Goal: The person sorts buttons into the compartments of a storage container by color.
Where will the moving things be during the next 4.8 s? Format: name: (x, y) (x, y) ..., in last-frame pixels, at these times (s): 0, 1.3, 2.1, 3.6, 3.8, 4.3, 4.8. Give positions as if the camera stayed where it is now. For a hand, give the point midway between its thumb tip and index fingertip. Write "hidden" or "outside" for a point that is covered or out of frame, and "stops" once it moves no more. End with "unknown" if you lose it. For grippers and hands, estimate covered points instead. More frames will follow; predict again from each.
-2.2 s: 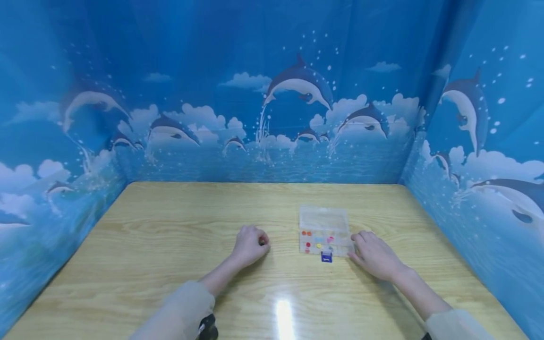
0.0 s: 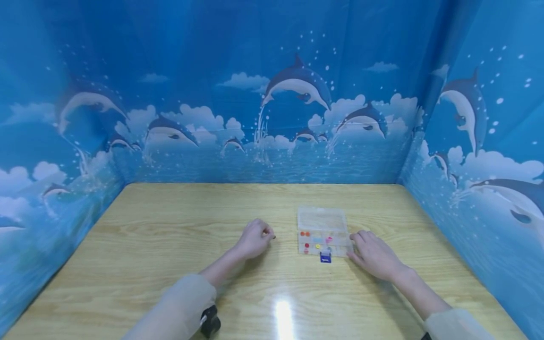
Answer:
green button: (275, 237) (315, 229) (334, 238) (335, 248) stops
left hand: (273, 237) (312, 230) (334, 238) (330, 237) (325, 238) (301, 231) (274, 223)

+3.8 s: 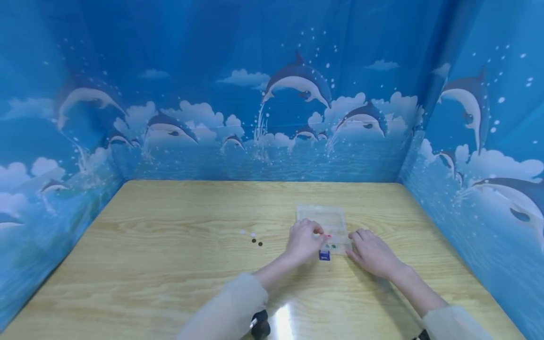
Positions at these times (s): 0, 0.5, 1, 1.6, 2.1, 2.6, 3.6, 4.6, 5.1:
white button: (242, 231) (242, 231) (242, 231) (242, 231) (242, 231) (244, 232) (242, 230) (250, 222) (271, 219)
left hand: (324, 236) (301, 228) (274, 221) (243, 216) (241, 224) (242, 229) (239, 231) (249, 221) (269, 218)

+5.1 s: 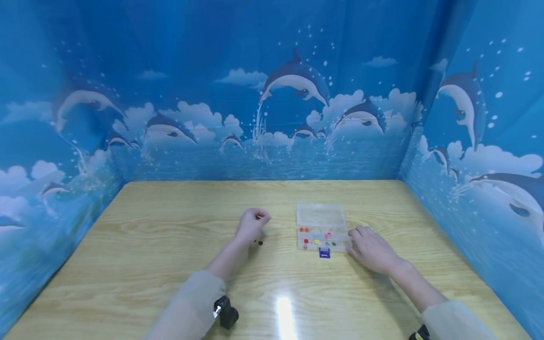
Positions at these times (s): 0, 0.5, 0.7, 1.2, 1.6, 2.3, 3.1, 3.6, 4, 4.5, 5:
white button: (270, 218) (289, 221) (296, 222) (315, 227) (326, 230) (339, 234) (344, 242) (340, 246) stops
left hand: (269, 218) (287, 220) (295, 222) (314, 227) (325, 230) (338, 234) (343, 235) (336, 226) (321, 223) (294, 220) (261, 218)

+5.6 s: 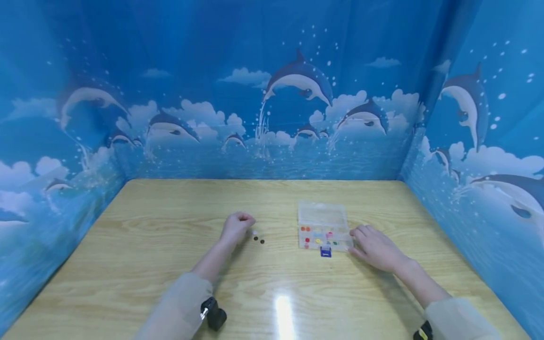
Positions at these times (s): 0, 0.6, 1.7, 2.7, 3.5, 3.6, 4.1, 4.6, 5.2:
white button: (255, 232) (255, 232) (255, 232) (256, 233) (256, 229) (257, 229) (267, 225) (281, 220) (301, 221)
left hand: (253, 221) (254, 228) (254, 232) (254, 234) (253, 225) (256, 223) (267, 221) (280, 218) (300, 220)

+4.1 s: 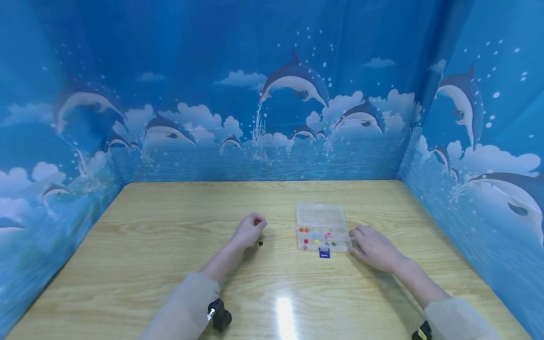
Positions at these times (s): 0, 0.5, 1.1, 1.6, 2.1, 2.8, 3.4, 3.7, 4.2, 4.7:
white button: (265, 227) (278, 222) (299, 223) (316, 227) (331, 234) (341, 239) (343, 241) (344, 244) stops
left hand: (265, 223) (278, 219) (298, 221) (316, 226) (331, 233) (340, 236) (343, 238) (342, 236) (331, 227) (309, 223)

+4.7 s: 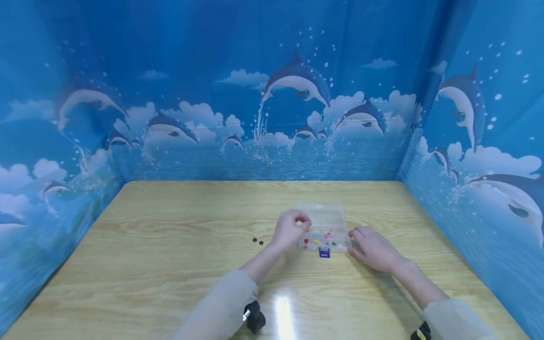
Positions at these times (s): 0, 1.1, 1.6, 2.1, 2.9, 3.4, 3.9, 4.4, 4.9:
black button: (254, 239) (254, 239) (254, 239) (254, 239) (255, 240) (255, 241) (254, 238) (259, 231) (272, 226)
left hand: (310, 223) (262, 220) (252, 228) (254, 237) (254, 239) (254, 240) (252, 237) (258, 231) (269, 225)

